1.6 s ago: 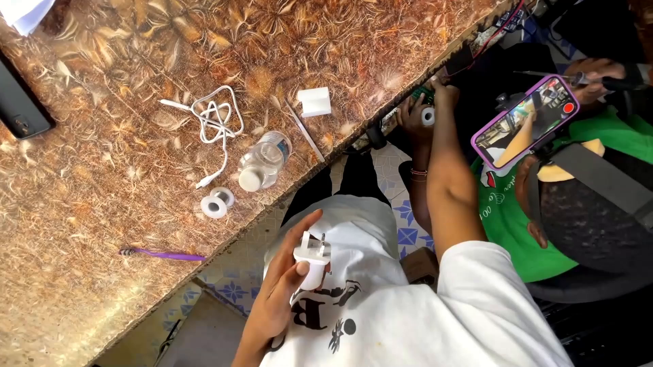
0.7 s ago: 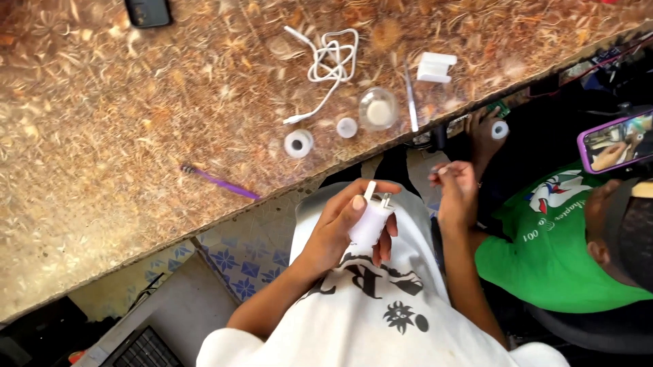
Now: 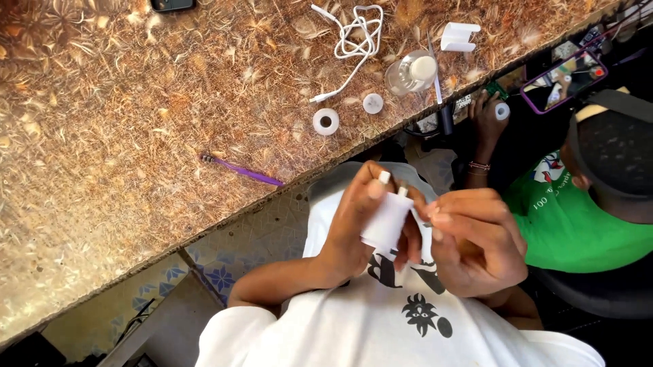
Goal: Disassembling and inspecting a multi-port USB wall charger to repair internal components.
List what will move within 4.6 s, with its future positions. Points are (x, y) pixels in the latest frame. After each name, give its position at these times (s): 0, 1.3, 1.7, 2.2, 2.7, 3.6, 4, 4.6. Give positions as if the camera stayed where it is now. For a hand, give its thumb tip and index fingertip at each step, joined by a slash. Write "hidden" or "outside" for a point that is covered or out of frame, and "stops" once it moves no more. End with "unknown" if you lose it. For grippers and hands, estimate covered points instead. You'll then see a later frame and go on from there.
white multi-port USB wall charger: (387, 219) (423, 200) (424, 199) (427, 202) (424, 204) (419, 203) (417, 204) (422, 208)
small thin metal blade: (425, 220) (448, 196) (446, 191) (445, 185) (443, 180) hidden hidden hidden
left hand: (375, 185)/(394, 190) (392, 171)/(424, 175) (392, 175)/(411, 177) (400, 181)/(416, 180) (397, 174)/(419, 178) (408, 163)/(414, 172) (404, 160)/(411, 175) (410, 166)/(415, 182)
right hand: (430, 223)/(435, 219) (454, 190)/(457, 184) (452, 183)/(448, 178) (454, 177)/(440, 176) (454, 181)/(447, 179) (448, 196)/(439, 190) (449, 198)/(438, 186) (452, 198)/(438, 185)

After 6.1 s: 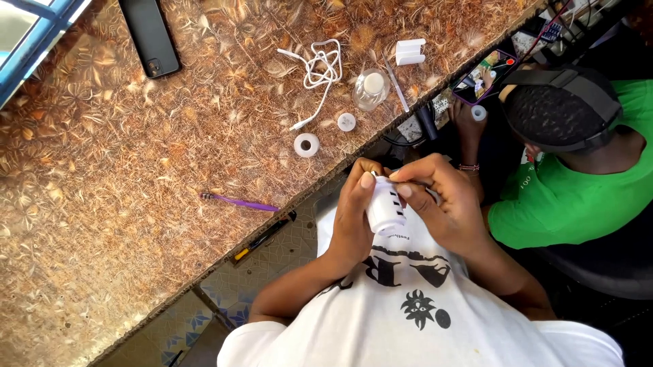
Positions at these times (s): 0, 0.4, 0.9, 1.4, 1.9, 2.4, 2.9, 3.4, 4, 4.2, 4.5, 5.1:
white multi-port USB wall charger: (386, 206) (372, 200) (370, 197) (384, 200) (384, 201) (365, 203) (359, 203) (359, 202) (353, 211) (350, 211) (340, 210) (306, 218)
small thin metal blade: hidden hidden (406, 189) hidden hidden hidden hidden hidden hidden hidden (349, 179) hidden
left hand: (367, 175)/(380, 180) (350, 173)/(367, 174) (353, 162)/(365, 177) (367, 161)/(377, 174) (365, 163)/(376, 176) (328, 167)/(354, 185) (329, 170)/(346, 185) (328, 174)/(349, 185) (327, 176)/(346, 191) (325, 175)/(345, 190) (313, 174)/(335, 188) (263, 190)/(291, 194)
right hand: (404, 185)/(399, 177) (409, 188)/(407, 184) (414, 192)/(411, 185) (409, 186)/(404, 177) (407, 182)/(398, 172) (387, 187)/(381, 177) (384, 187)/(364, 184) (375, 181)/(353, 181) (368, 180)/(360, 181) (365, 177)/(358, 179) (362, 179)/(355, 173) (388, 350)/(411, 301)

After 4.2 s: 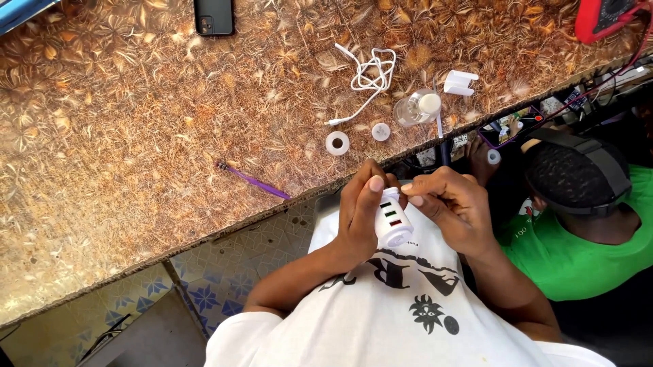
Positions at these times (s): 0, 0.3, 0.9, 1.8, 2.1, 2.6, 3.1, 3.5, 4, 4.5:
white multi-port USB wall charger: (392, 218) (382, 214) (350, 213) (336, 240) (315, 255) (326, 277) (330, 264) (330, 254) (327, 250) (320, 243)
small thin metal blade: hidden (392, 186) hidden hidden hidden (360, 241) (357, 238) (350, 229) (346, 220) hidden
left hand: (378, 177)/(389, 196) (367, 174)/(380, 192) (319, 176)/(339, 187) (307, 222)/(314, 218) (275, 244)/(300, 233) (276, 252)/(310, 249) (282, 239)/(314, 233) (280, 230)/(311, 230) (278, 232)/(304, 218) (269, 238)/(313, 212)
right hand: (413, 189)/(404, 189) (406, 190)/(399, 183) (423, 359)/(453, 317) outside/(458, 327) (398, 249)/(379, 233) (371, 245)/(370, 233) (381, 242)/(372, 228) (367, 235)/(355, 225) (365, 228)/(353, 218) (356, 217)/(335, 203)

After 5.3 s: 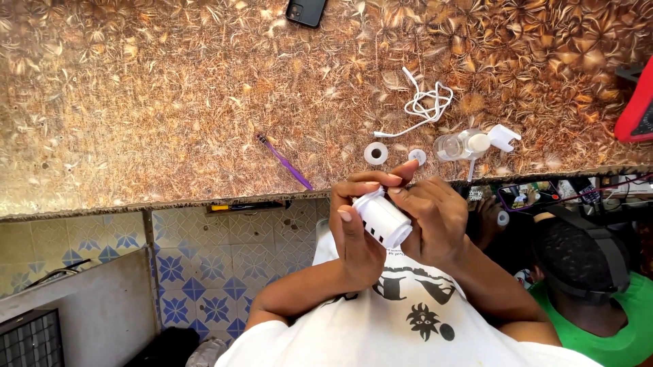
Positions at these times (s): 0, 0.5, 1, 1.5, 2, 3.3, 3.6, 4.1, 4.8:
white multi-port USB wall charger: (383, 218) (383, 218) (384, 220) (380, 218) (375, 213) (373, 214) (372, 210) (375, 208) (340, 247)
left hand: (340, 212)/(377, 191) (343, 210)/(377, 192) (344, 203)/(383, 193) (340, 194)/(380, 193) (340, 184)/(376, 187) (333, 203)/(366, 192) (331, 205)/(362, 189) (337, 187)/(373, 185) (334, 241)/(348, 235)
right hand: (404, 210)/(384, 186) (408, 200)/(388, 189) (413, 194)/(397, 193) (406, 189)/(394, 190) (401, 187)/(389, 185) (395, 195)/(381, 193) (391, 191)/(375, 191) (394, 183)/(389, 181) (402, 188)/(397, 184)

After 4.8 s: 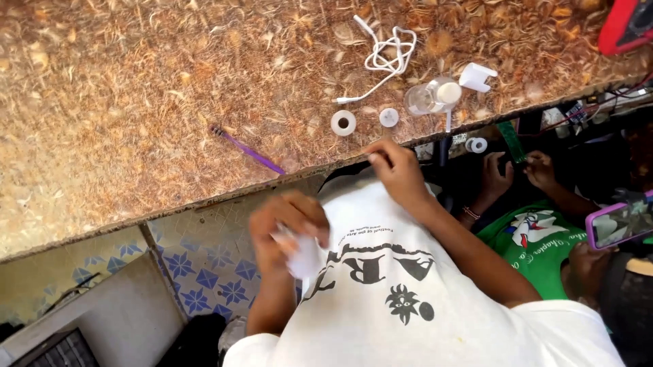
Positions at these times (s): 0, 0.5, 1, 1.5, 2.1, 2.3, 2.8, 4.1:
white multi-port USB wall charger: (299, 254) (310, 240) (324, 224) (341, 205) (310, 186) (320, 191) (328, 197) (335, 185)
metal tweezers: (448, 119) (448, 119) (448, 119) (474, 119) (517, 119) (414, 173) (361, 192) (380, 176)
left hand: (289, 251)/(308, 236) (377, 360)/(417, 345) outside/(327, 317) (388, 270)/(361, 146) (282, 150)/(307, 156) (292, 148)/(316, 162) (300, 143)/(323, 175) (371, 170)/(372, 169)
right hand: (371, 157)/(366, 153) (380, 137)/(369, 121) (409, 133)/(398, 129) (444, 102)/(464, 84) (505, 120)/(516, 115) (411, 196)/(421, 162) (379, 211)/(357, 192) (387, 175)/(383, 177)

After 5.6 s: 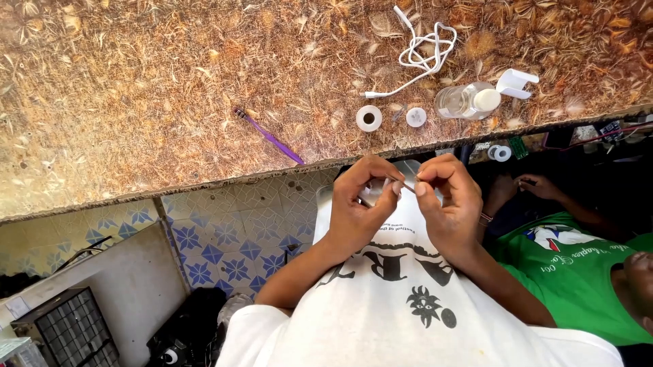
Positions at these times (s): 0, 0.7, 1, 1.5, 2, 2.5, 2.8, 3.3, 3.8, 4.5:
white multi-port USB wall charger: (367, 194) (361, 195) (362, 200) (368, 199) (364, 195) (311, 213) (277, 227) (277, 259) (313, 260) (292, 288)
metal tweezers: (409, 187) (392, 204) (400, 214) (403, 215) (423, 189) (351, 149) (321, 120) (316, 97) (319, 108) (265, 176)
left hand: (400, 181)/(404, 180) (341, 155)/(370, 169) (343, 160)/(372, 174) (346, 160)/(374, 171) (345, 157)/(372, 167) (292, 172)/(315, 177) (251, 197)/(271, 197) (246, 237)/(269, 229) (284, 235)/(310, 232) (272, 265)/(286, 259)
right hand: (421, 179)/(421, 178) (403, 203)/(401, 195) (404, 204)/(393, 195) (408, 203)/(399, 192) (430, 169)/(406, 164) (344, 135)/(350, 152) (328, 126)/(321, 115) (336, 107)/(317, 95) (335, 118)/(320, 105) (294, 207)/(290, 208)

